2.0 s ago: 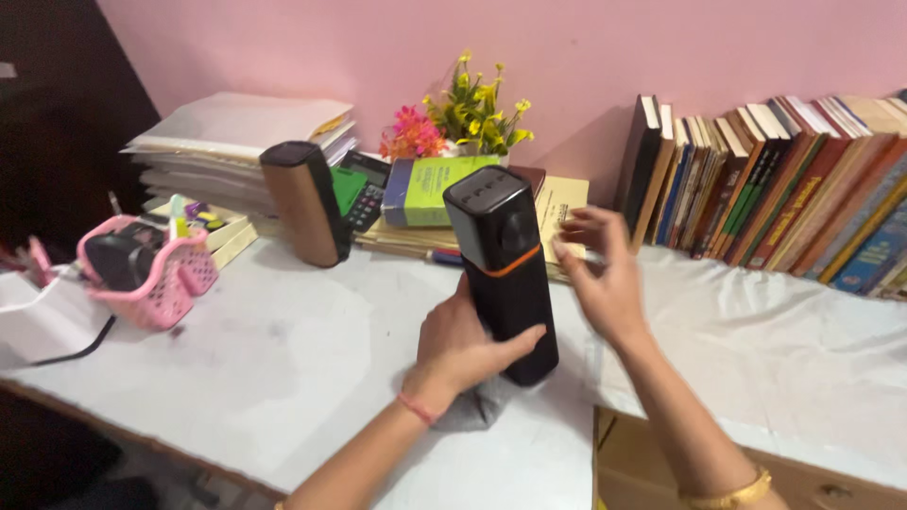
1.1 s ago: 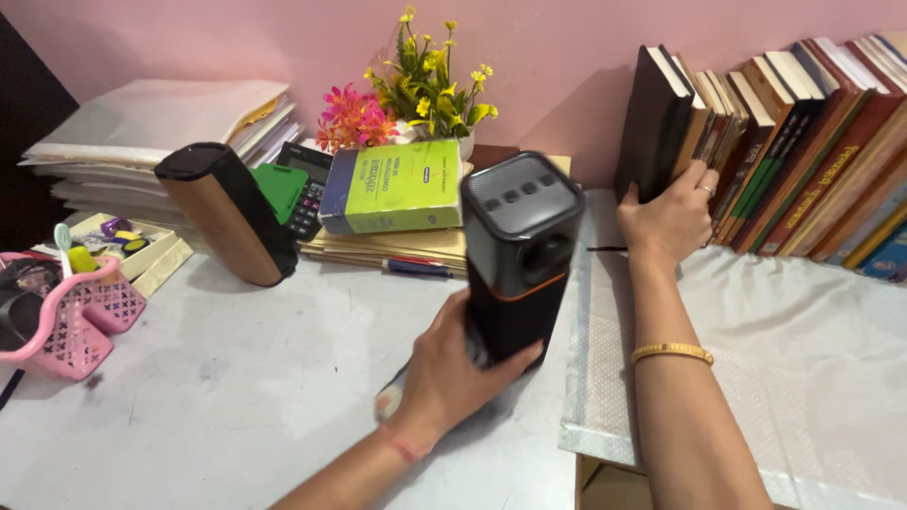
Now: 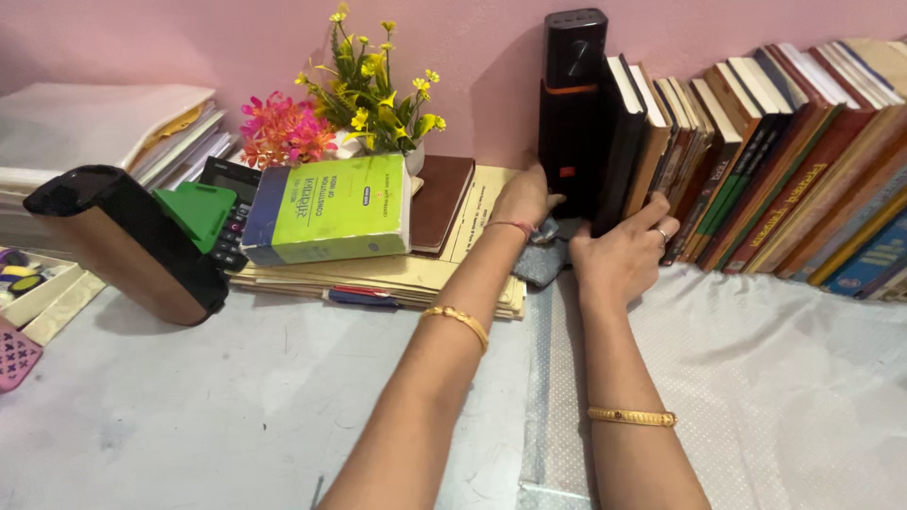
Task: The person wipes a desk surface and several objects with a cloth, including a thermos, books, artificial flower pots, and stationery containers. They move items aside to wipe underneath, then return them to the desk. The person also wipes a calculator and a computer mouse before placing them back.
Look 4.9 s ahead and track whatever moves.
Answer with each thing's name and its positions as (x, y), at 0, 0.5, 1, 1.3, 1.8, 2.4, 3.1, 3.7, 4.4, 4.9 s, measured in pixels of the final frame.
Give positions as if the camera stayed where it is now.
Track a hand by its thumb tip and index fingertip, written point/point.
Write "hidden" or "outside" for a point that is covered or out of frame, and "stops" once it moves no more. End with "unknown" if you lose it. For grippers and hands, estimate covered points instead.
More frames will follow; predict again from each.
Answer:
copper and black flask: (128, 246) (128, 246) (128, 246) (128, 246) (128, 246) (128, 246) (128, 246) (130, 235) (156, 289) (358, 426)
grey cloth: (541, 255) (550, 250) (464, 305) (289, 382) (319, 339) (328, 302) (305, 327) (222, 337) (214, 430) outside
left hand: (559, 201)/(538, 169) (574, 200)/(528, 150) (451, 270)/(434, 239) (283, 301)/(257, 304) (283, 282)/(246, 280) (276, 259)/(246, 262) (270, 271)/(250, 268) (170, 273)/(59, 302) (196, 376)/(105, 354) outside
right hand: (587, 225)/(658, 195) (579, 208)/(671, 178) (614, 198)/(679, 207) (519, 212)/(541, 197) (492, 243)/(544, 274) (491, 239)/(543, 261) (509, 243)/(546, 269) (439, 271)/(470, 279) (372, 444)/(401, 416) outside/(369, 444)

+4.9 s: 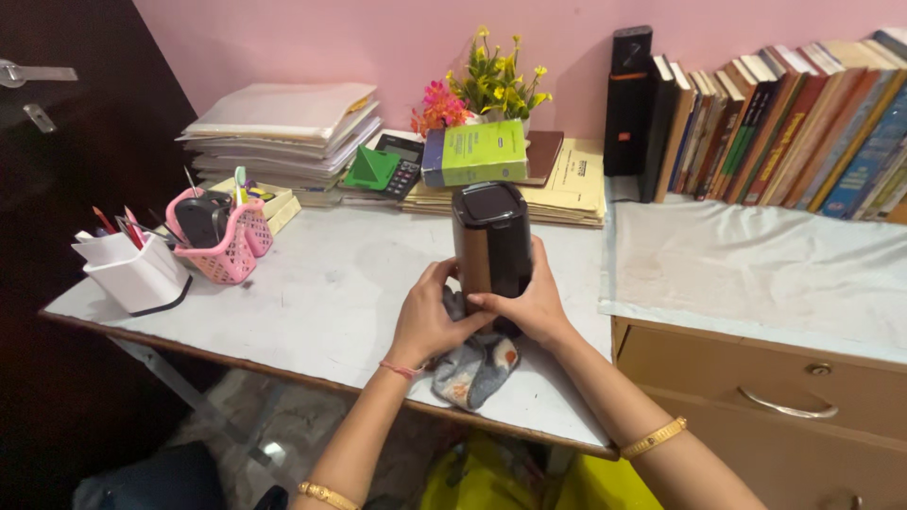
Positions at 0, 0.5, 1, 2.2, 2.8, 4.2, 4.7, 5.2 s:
copper and black flask: (492, 252) (537, 216) (562, 215) (557, 218) (515, 301) (547, 276) (513, 303) (515, 306)
grey cloth: (473, 363) (493, 260) (522, 239) (526, 243) (516, 207) (578, 283) (518, 216) (484, 209)
left hand: (485, 318)/(459, 274) (561, 303)/(556, 250) (580, 261)/(578, 236) (569, 308)/(567, 259) (533, 183)/(517, 199) (599, 309)/(577, 234) (521, 189)/(505, 201) (456, 223)/(462, 243)
right hand: (475, 299)/(510, 236) (559, 244)/(518, 239) (582, 252)/(544, 240) (577, 252)/(531, 247) (548, 262)/(516, 264) (583, 253)/(533, 251) (536, 268)/(506, 282) (536, 276)/(513, 287)

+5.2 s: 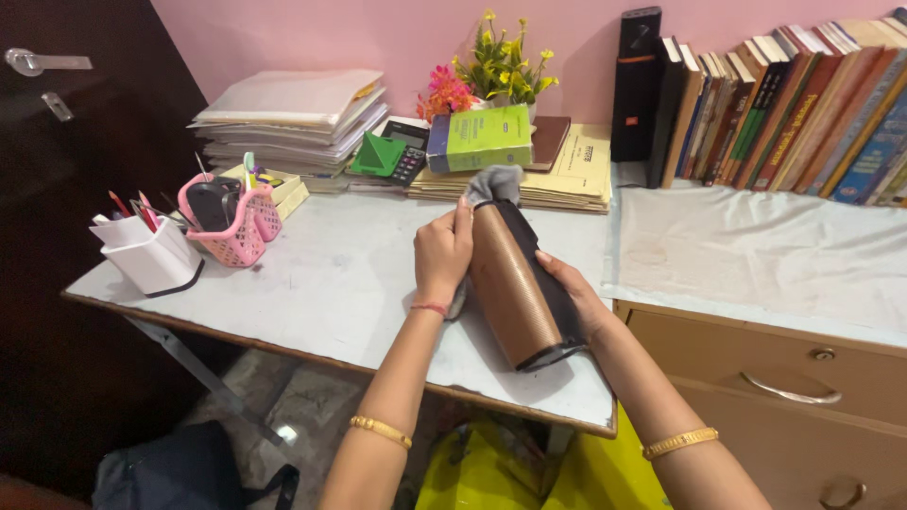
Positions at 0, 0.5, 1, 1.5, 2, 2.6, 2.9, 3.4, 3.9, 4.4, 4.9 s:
copper and black flask: (522, 288) (565, 241) (590, 143) (631, 115) (634, 130) (623, 129) (622, 125) stops
grey cloth: (492, 188) (508, 221) (577, 227) (623, 191) (626, 215) (609, 211) (617, 209) stops
left hand: (464, 202)/(470, 223) (503, 241)/(487, 197) (612, 139)/(581, 140) (658, 118)/(608, 120) (659, 157)/(602, 131) (646, 169)/(594, 144) (645, 166)/(593, 142) (638, 180)/(599, 145) (633, 181)/(597, 145) (631, 185)/(596, 141) (625, 188)/(602, 151)
right hand: (543, 256)/(520, 267) (572, 240)/(603, 202) (594, 182)/(636, 124) (667, 148)/(693, 149) (657, 152)/(693, 136) (659, 153)/(697, 134) (656, 156)/(693, 148) (649, 183)/(688, 158) (639, 194)/(687, 164) (641, 194)/(684, 174) (642, 198)/(686, 183)

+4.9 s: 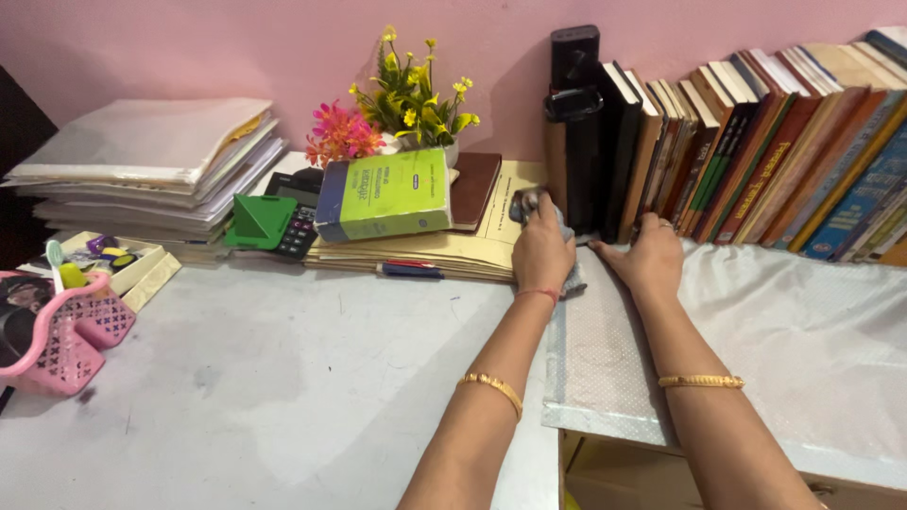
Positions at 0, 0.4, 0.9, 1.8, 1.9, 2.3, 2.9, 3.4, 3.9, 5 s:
grey cloth: (567, 262) (554, 250) (500, 317) (308, 329) (308, 329) (315, 344) (304, 360) (304, 363) (305, 376) (484, 410)
thick green and blue book: (384, 194) (384, 194) (384, 194) (369, 191) (368, 191) (361, 310) (342, 344) stops
worn yellow booklet: hidden hidden hidden hidden hidden (379, 198) (391, 184) (347, 242) (341, 304) (359, 334)
small blue booklet: hidden hidden hidden hidden hidden (349, 189) (346, 186) (336, 249) (321, 339) (535, 459)
left hand: (572, 241)/(541, 196) (572, 251)/(546, 201) (506, 341)/(508, 306) (321, 322)/(307, 291) (321, 321)/(308, 293) (291, 286)/(275, 287) (279, 295)/(265, 292) (277, 294)/(265, 293) (302, 305)/(285, 294) outside/(514, 442)
right hand: (592, 248)/(642, 228) (592, 248)/(639, 233) (587, 268)/(635, 254) (394, 211)/(379, 172) (397, 212)/(382, 180) (384, 361)/(368, 320) (387, 221)/(380, 199) (380, 273)/(365, 250) (401, 312)/(391, 301) (548, 381)/(503, 357)

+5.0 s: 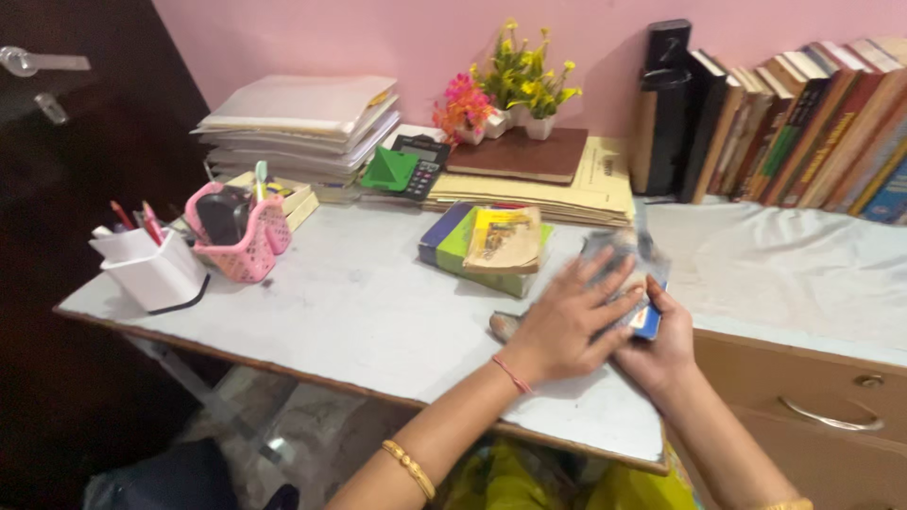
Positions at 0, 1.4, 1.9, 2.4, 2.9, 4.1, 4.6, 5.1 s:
grey cloth: (616, 269) (582, 281) (601, 282) (583, 286) (618, 216) (631, 218) (644, 200) (646, 204)
small blue booklet: (645, 315) (644, 280) (660, 299) (705, 260) (751, 187) (778, 74) stops
left hand: (626, 335)/(638, 289) (654, 309)/(642, 284) (642, 325)/(642, 289) (691, 314)/(695, 269) (706, 191)/(716, 160) (716, 180)/(681, 149) (718, 166)/(697, 120) (715, 178)/(690, 124)
right hand: (651, 273)/(614, 260) (708, 278)/(661, 267) (690, 278)/(646, 265) (743, 230)/(707, 201) (806, 197)/(793, 186) (703, 203)/(717, 199) (691, 216)/(704, 209) (724, 203)/(746, 200)

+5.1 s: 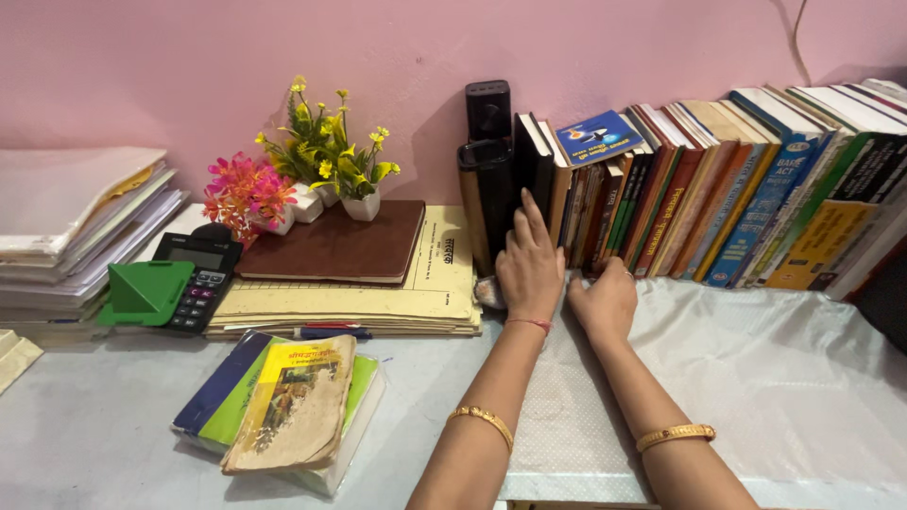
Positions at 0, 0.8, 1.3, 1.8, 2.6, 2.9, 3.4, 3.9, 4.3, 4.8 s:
copper and black flask: (488, 203) (488, 203) (498, 194) (496, 201) (496, 201) (496, 201) (496, 201) (504, 192) (494, 193) (494, 194)
grey cloth: (490, 292) (533, 270) (510, 285) (513, 280) (495, 296) (493, 298) (510, 254) (514, 275) (506, 278) (508, 281)
left hand: (561, 251)/(521, 195) (562, 242)/(534, 194) (526, 243)/(467, 220) (537, 250)/(454, 212) (570, 244)/(523, 200) (565, 247)/(529, 196) (528, 232)/(457, 217) (529, 244)/(469, 218) (518, 247)/(460, 218) (518, 249)/(462, 219)
right hand: (576, 276)/(596, 269) (549, 288)/(575, 264) (542, 279)/(556, 269) (571, 277)/(604, 258) (586, 258)/(605, 260) (580, 257)/(596, 261) (560, 253)/(578, 260) (536, 251)/(571, 243) (523, 200)/(553, 189) (526, 199)/(562, 183)

